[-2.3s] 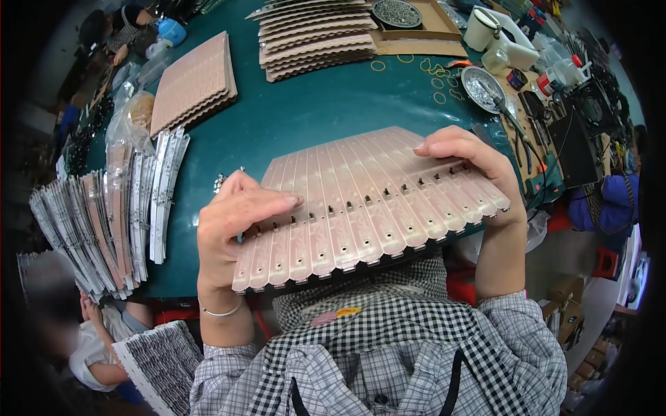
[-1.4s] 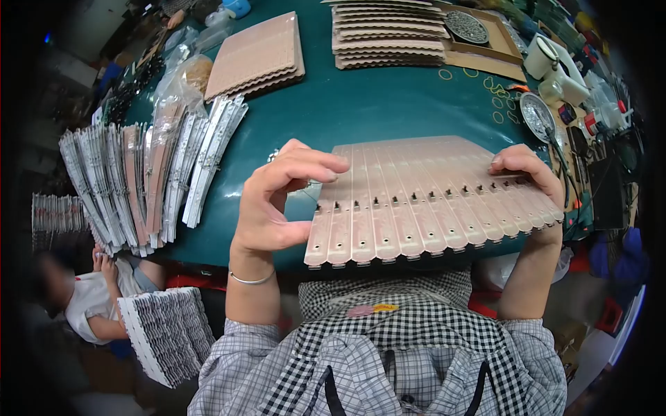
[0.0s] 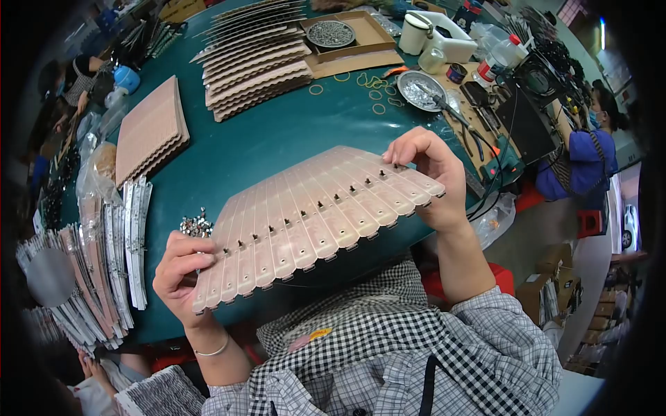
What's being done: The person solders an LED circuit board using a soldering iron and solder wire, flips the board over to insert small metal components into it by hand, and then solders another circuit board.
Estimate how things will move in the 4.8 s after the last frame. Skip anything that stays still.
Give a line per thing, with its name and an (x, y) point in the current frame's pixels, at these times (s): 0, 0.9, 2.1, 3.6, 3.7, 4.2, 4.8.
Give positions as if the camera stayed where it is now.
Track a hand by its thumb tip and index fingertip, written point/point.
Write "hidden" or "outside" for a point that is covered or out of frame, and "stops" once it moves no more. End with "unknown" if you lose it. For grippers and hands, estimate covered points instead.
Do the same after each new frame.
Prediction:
LED circuit board panel: (312, 216) (313, 210) (289, 183) (320, 182) stops
dark flat metal bar: (473, 184) (473, 184) (473, 184) (473, 184) (473, 184) (431, 149) (321, 202)
thin solder wire: hidden hidden (211, 292) (293, 304) (292, 304) (263, 305) (267, 297)
left hand: (229, 278)/(211, 255) (213, 274)/(196, 261) (172, 274)/(168, 266) (291, 277)/(289, 275) (288, 277)/(285, 274) (240, 275)/(248, 274) (251, 270)/(251, 270)
right hand: (384, 192)/(400, 161) (412, 189)/(401, 153) (398, 231)/(424, 225) (359, 252)/(356, 256) (385, 228)/(380, 228) (446, 166)/(452, 153) (347, 202)/(338, 184)

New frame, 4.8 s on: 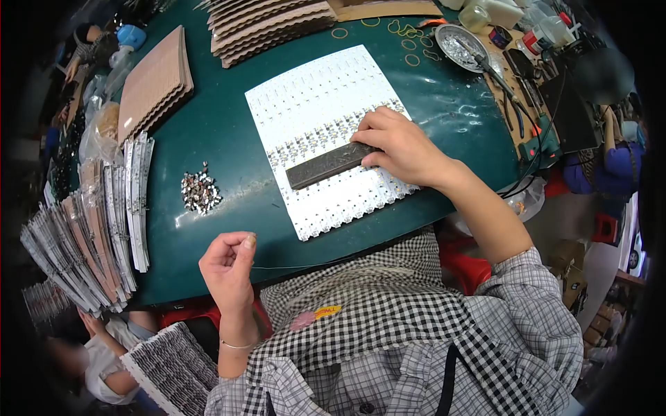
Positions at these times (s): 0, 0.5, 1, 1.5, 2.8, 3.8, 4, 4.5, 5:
dark flat metal bar: (335, 162) (354, 151) stops
soldering iron: (502, 83) (502, 83) (511, 77) (525, 133) (490, 168) (479, 170) (487, 160) (473, 170) (470, 169)
thin solder wire: (265, 268) (260, 258) (313, 225) (383, 180) (418, 149) (421, 146) (401, 155) (408, 150) (410, 149)
left hand: (249, 237)/(249, 237) (237, 232)/(236, 226) (257, 233)/(252, 225) (365, 180)/(366, 178) (408, 152)/(409, 148) (412, 151)/(411, 149) (407, 154)/(405, 151) (400, 154)/(399, 152) (400, 155)/(399, 152)
right hand: (368, 163)/(358, 141) (418, 105)/(422, 85) (508, 65)/(503, 66) (535, 126)/(530, 122) (480, 156)/(485, 152) (467, 159)/(473, 151) (481, 153)/(485, 144) (460, 165)/(470, 154) (458, 164)/(466, 154)

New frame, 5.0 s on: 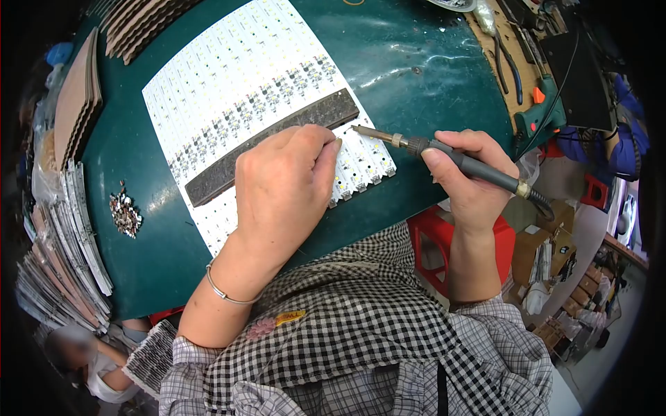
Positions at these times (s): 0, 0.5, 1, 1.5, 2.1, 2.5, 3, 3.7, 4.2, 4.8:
soldering iron: (445, 155) (467, 147) (430, 163) (451, 152) (521, 78) (419, 173) (410, 171) (397, 176) (395, 182) (406, 176)
thin solder wire: (343, 134) (322, 150) (323, 145) (314, 159) (288, 173) (305, 156) (311, 153) (293, 163) (295, 163) (277, 174)
left hand: (328, 145)/(325, 141) (313, 158)/(303, 158) (311, 155)/(306, 151) (309, 164)/(299, 165) (270, 184)/(268, 181) (291, 169)/(287, 166) (297, 164)/(295, 158) (278, 172)/(275, 170) (282, 173)/(277, 170) (262, 187)/(257, 187)
right hand: (424, 154)/(438, 137) (466, 144)/(477, 127) (409, 162)/(425, 144) (441, 146)/(456, 131) (512, 69)/(523, 64) (416, 173)/(426, 157) (405, 168)/(414, 153) (388, 176)/(399, 158) (388, 178)/(398, 164) (406, 174)/(415, 158)

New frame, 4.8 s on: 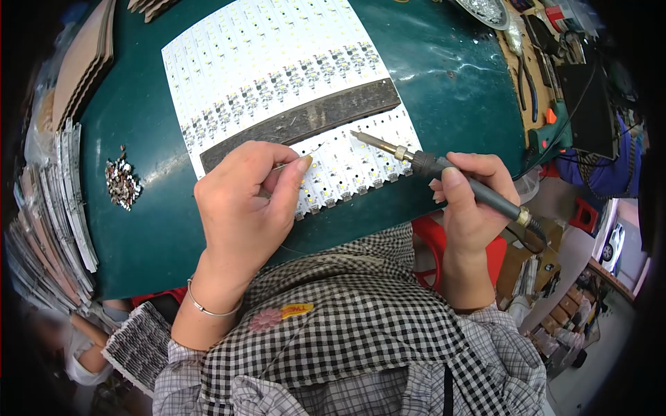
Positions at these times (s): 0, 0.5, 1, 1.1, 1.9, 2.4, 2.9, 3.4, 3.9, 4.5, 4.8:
soldering iron: (442, 171) (417, 178) (423, 178) (468, 149) (428, 180) (397, 186) (392, 191) (398, 183) (408, 183) (382, 192) (377, 195)
thin solder wire: (314, 152) (315, 151) (314, 150) (295, 159) (291, 165) (297, 158) (297, 159) (275, 170) (278, 173) (279, 167) (284, 164)
left hand: (295, 163)/(291, 162) (299, 160)/(299, 159) (297, 158)/(291, 155) (285, 165)/(275, 162) (276, 176)/(272, 172) (280, 170)/(278, 164) (283, 170)/(281, 165) (262, 179)/(254, 179) (262, 184)/(260, 180) (265, 178)/(262, 173) (270, 177)/(267, 174)
right hand: (443, 169)/(452, 155) (408, 178)/(422, 162) (418, 176)/(434, 160) (475, 146)/(482, 132) (427, 186)/(440, 167) (391, 190)/(403, 172) (386, 196)/(402, 179) (396, 187)/(408, 168) (414, 186)/(426, 166) (379, 197)/(394, 179) (371, 201)/(388, 183)

